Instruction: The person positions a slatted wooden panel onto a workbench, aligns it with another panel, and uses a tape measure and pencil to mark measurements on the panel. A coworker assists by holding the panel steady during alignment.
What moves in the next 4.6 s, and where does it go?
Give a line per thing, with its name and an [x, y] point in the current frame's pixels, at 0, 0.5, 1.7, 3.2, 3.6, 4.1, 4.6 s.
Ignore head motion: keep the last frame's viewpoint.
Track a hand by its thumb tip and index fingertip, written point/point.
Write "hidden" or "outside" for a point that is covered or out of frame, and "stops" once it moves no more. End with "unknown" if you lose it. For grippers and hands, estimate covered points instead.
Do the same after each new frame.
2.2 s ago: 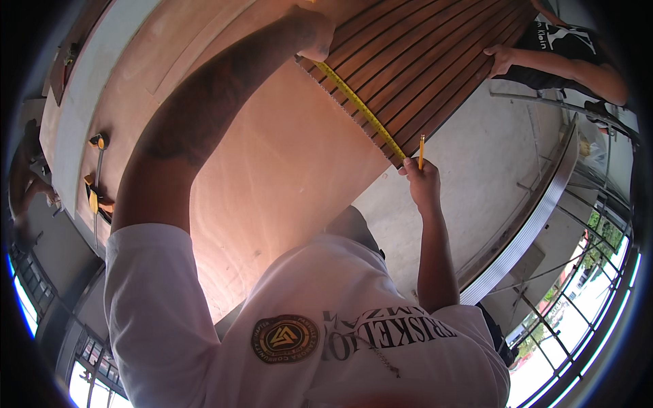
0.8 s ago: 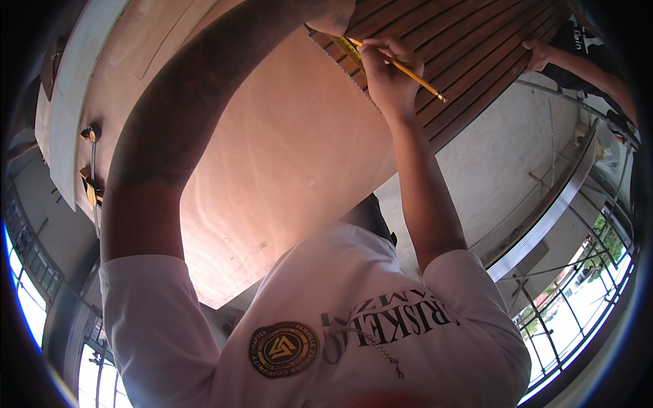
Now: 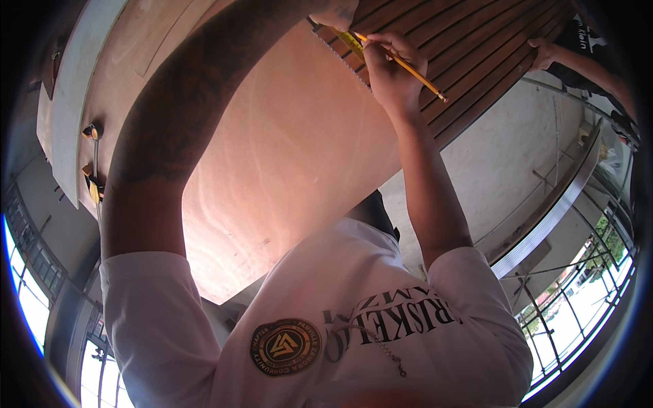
yellow tape measure: [349, 41] [348, 41] [347, 40] [456, 216] [524, 246] [538, 232] [509, 234]
yellow pencil: [402, 64] [400, 65] [401, 65] [534, 201] [524, 221] [533, 241] [511, 243]
left hand: [338, 24]/[323, 5] [339, 21]/[325, 6] [340, 23]/[325, 6] [434, 185]/[426, 124] [504, 234]/[545, 205] [475, 205]/[492, 177] [463, 198]/[471, 175]
right hand: [371, 43]/[368, 41] [370, 45]/[368, 42] [371, 43]/[368, 39] [538, 180]/[532, 168] [516, 215]/[506, 193] [540, 234]/[542, 235] [514, 240]/[514, 242]

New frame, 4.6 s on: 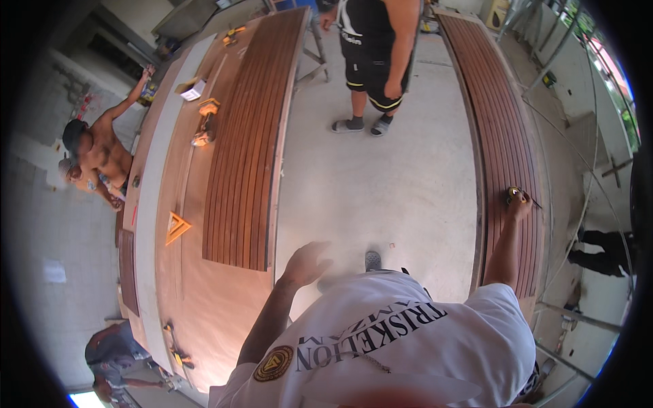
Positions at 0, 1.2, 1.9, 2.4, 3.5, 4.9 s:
yellow tape measure: [513, 194] hidden [212, 260] [187, 304] stops
yellow pencil: [522, 197] hidden [428, 163] hidden [497, 189] hidden
left hand: [331, 261]/[328, 242] [329, 245]/[325, 231] [224, 251]/[222, 251] [204, 290]/[193, 309] [284, 223]/[271, 204] [247, 169]/[242, 161]
right hand: [520, 192]/[525, 191] [475, 187]/[486, 178] [410, 153]/[407, 147] [485, 166]/[485, 169] [500, 205]/[501, 199] [303, 102]/[297, 98]

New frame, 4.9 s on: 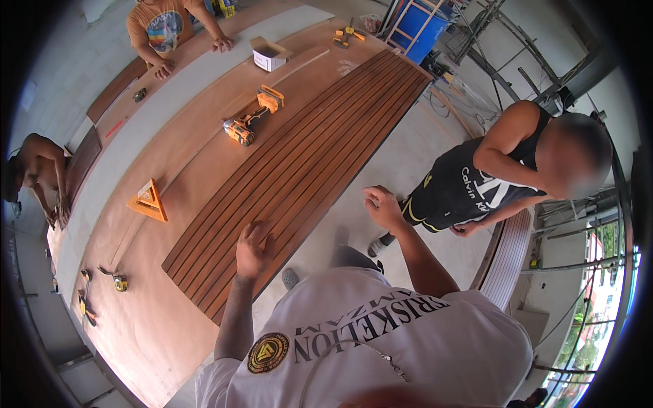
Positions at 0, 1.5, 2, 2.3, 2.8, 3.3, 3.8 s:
bundle of long plywood strips: [199, 146] [199, 146] [199, 146] [199, 146] [221, 67] [279, 64] [304, 142]
left hand: [271, 235]/[271, 222] [293, 198]/[271, 197] [288, 196]/[268, 200] [291, 190]/[271, 192] [291, 184]/[270, 189] [279, 133]/[262, 150] [286, 147]/[284, 151]
right hand: [366, 199]/[364, 189] [313, 94]/[310, 87] [293, 82]/[280, 70] [294, 65]/[282, 54] [298, 16]/[287, 1] [366, 35]/[356, 17] [395, 81]/[383, 68]

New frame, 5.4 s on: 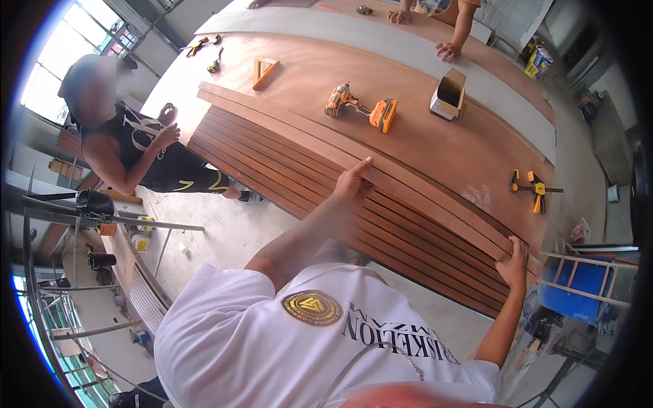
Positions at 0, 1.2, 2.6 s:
bundle of long plywood strips: [372, 168] [391, 219] [451, 204]
left hand: [368, 160]/[376, 164] [420, 226]/[428, 211] [483, 216]/[464, 202]
right hand: [500, 262]/[510, 241] [420, 348]/[426, 349] [514, 326]/[519, 324]

